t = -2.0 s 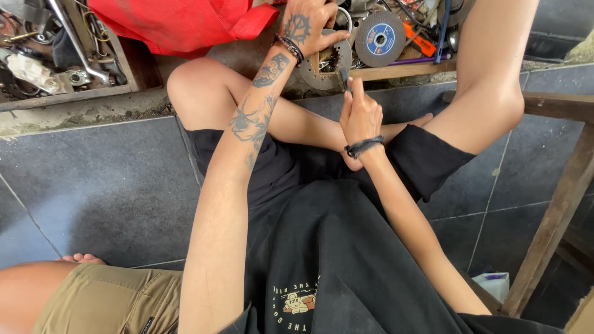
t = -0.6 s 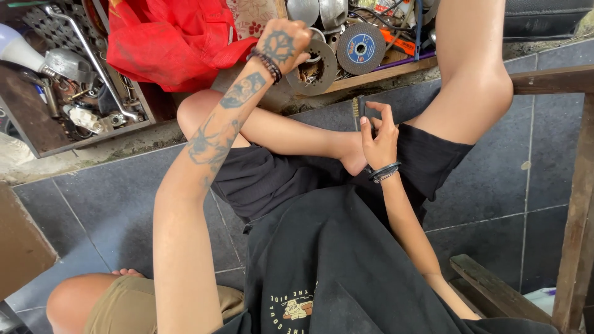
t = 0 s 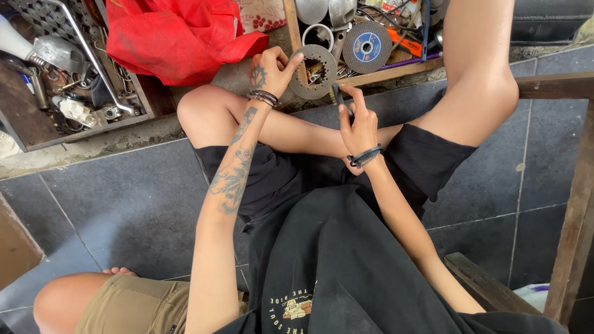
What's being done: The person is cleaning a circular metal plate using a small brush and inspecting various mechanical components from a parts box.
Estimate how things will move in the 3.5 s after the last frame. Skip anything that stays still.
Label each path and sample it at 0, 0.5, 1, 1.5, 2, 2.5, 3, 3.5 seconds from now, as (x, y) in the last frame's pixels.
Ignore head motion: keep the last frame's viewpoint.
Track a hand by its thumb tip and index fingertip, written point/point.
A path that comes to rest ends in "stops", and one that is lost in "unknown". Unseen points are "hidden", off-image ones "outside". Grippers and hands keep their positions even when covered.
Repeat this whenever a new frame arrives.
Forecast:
small black wire brush: (340, 99) (328, 88) (333, 86) (328, 81) (329, 87) (327, 103) (330, 101) (309, 99)
right hand: (346, 108)/(343, 88) (334, 98)/(326, 79) (338, 97)/(331, 74) (334, 88)/(324, 66) (333, 94)/(324, 75) (330, 106)/(316, 92) (336, 101)/(318, 96) (317, 98)/(298, 93)

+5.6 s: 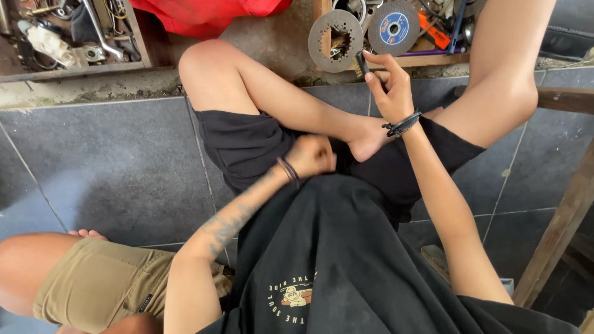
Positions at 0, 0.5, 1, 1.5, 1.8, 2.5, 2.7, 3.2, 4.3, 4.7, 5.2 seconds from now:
toothed metal ring plate: (335, 41) (332, 39) (336, 35) (333, 35) (334, 42) (369, 60) (425, 99) (462, 187) (474, 222) (476, 219) (467, 198)
small black wire brush: (364, 67) (363, 31) (352, 28) (363, 37) (367, 70) (420, 90) (474, 104) (547, 158) (557, 187) (563, 188) (546, 164)
left hand: (326, 168)/(325, 163) (333, 59)/(299, 27) (336, 56)/(307, 22) (336, 55)/(305, 22) (336, 59)/(305, 25) (336, 60)/(341, 47) (389, 127)/(392, 91) (387, 204)/(421, 183) (413, 276)/(435, 227) (414, 263)/(432, 215) (417, 232)/(419, 203)
right hand: (370, 76)/(366, 54) (365, 35)/(369, 24) (348, 23)/(353, 23) (361, 41)/(368, 39) (369, 73)/(372, 71) (422, 74)/(422, 59) (469, 106)/(459, 98) (528, 196)/(472, 168) (529, 237)/(498, 221) (534, 241)/(497, 220) (525, 221)/(483, 196)

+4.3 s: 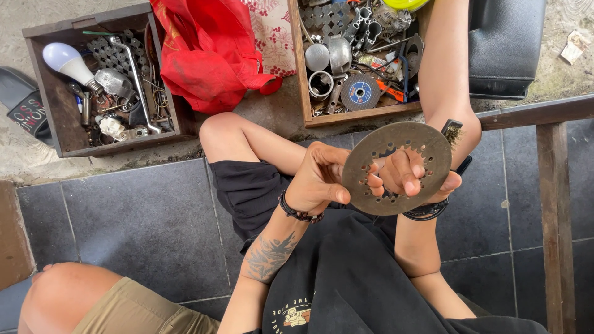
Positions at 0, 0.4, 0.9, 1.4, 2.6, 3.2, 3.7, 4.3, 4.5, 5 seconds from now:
toothed metal ring plate: (396, 168) (396, 165) (395, 161) (386, 168) (315, 117) stops
small black wire brush: (449, 139) (449, 136) (449, 134) (436, 133) (327, 106) (326, 124) (308, 99) (310, 100) (333, 105) (325, 99)
left hand: (353, 203)/(364, 168) (354, 196)/(361, 162) (355, 177)/(354, 159) (348, 149)/(344, 145) (303, 115)/(299, 118) (303, 113)/(298, 118) (304, 116)/(301, 121) (304, 117)/(300, 119) (303, 117)/(299, 118) (299, 113)/(293, 112)
right hand: (452, 185)/(424, 175) (453, 184)/(421, 172) (454, 181)/(420, 170) (446, 159)/(406, 160) (331, 116)/(328, 110) (329, 122)/(326, 122) (313, 101)/(312, 102) (315, 103)/(312, 101) (333, 108)/(330, 104) (329, 106)/(327, 97)

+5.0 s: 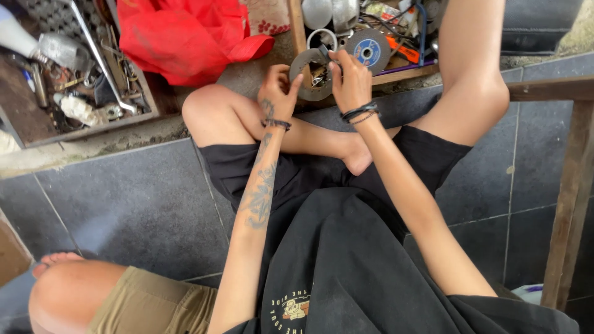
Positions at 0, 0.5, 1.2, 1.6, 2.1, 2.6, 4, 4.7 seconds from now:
small black wire brush: (329, 58) (288, 46) (300, 80) (305, 91) (336, 81) (336, 79) (330, 53) (343, 75)
left hand: (298, 76)/(290, 74) (307, 81)/(294, 51) (290, 102)/(298, 77) (302, 106)/(281, 74) (292, 59)/(285, 63) (297, 61)/(296, 69) stops
right hand: (336, 67)/(333, 55) (447, 129)/(463, 108) (473, 135)/(480, 122) (317, 91)/(315, 92) (344, 86)/(346, 88) (341, 86)/(349, 89) (336, 59)/(345, 68) (346, 80)/(356, 88)

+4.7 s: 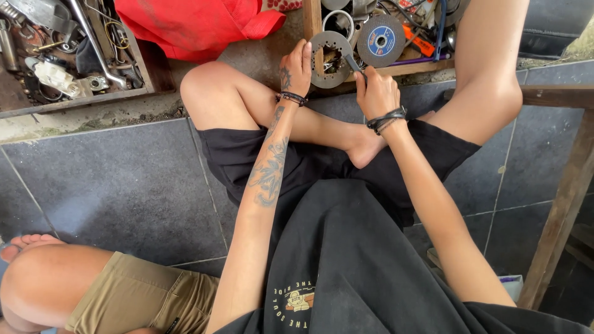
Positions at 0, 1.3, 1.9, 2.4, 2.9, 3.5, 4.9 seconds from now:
small black wire brush: (355, 66) (346, 74) (348, 71) (351, 67) (348, 56) (347, 85) (365, 69)
left hand: (309, 46)/(308, 55) (308, 46)/(308, 56) (308, 45)/(308, 55) (309, 46)/(309, 57) (309, 47)/(309, 58) (309, 48)/(308, 61) (361, 37)/(339, 31)
right hand: (358, 71)/(368, 80) (350, 77)/(357, 87) (352, 77)/(358, 88) (355, 76)/(359, 86) (350, 62)/(356, 73) (351, 89)/(358, 100) (365, 72)/(368, 60)

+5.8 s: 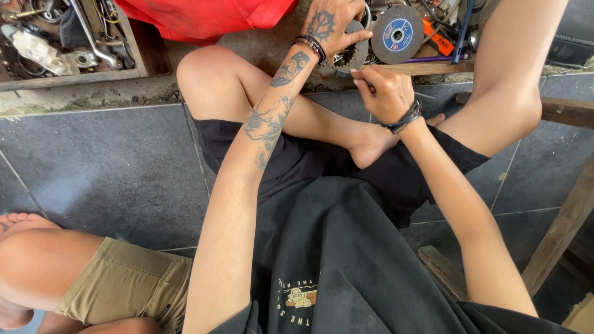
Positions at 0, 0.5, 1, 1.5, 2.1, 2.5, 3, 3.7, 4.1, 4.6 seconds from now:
toothed metal ring plate: (343, 50) (341, 49) (324, 45) (334, 69) stops
small black wire brush: (366, 83) (359, 79) (387, 69) (356, 98) (360, 78) (356, 81) (351, 53) (348, 41) (346, 43) (359, 64)
left hand: (370, 31)/(355, 21) (369, 30)/(354, 21) (317, 17)/(312, 24) (323, 49)/(314, 66) stops
right hand: (356, 78)/(353, 74) (359, 76)/(358, 71) (388, 83)/(394, 61) (356, 101)/(361, 75) (362, 83)/(361, 58) (362, 95)/(355, 72) (364, 54)/(352, 46) (360, 52)/(349, 41) (362, 58)/(350, 45) (364, 71)/(355, 57)

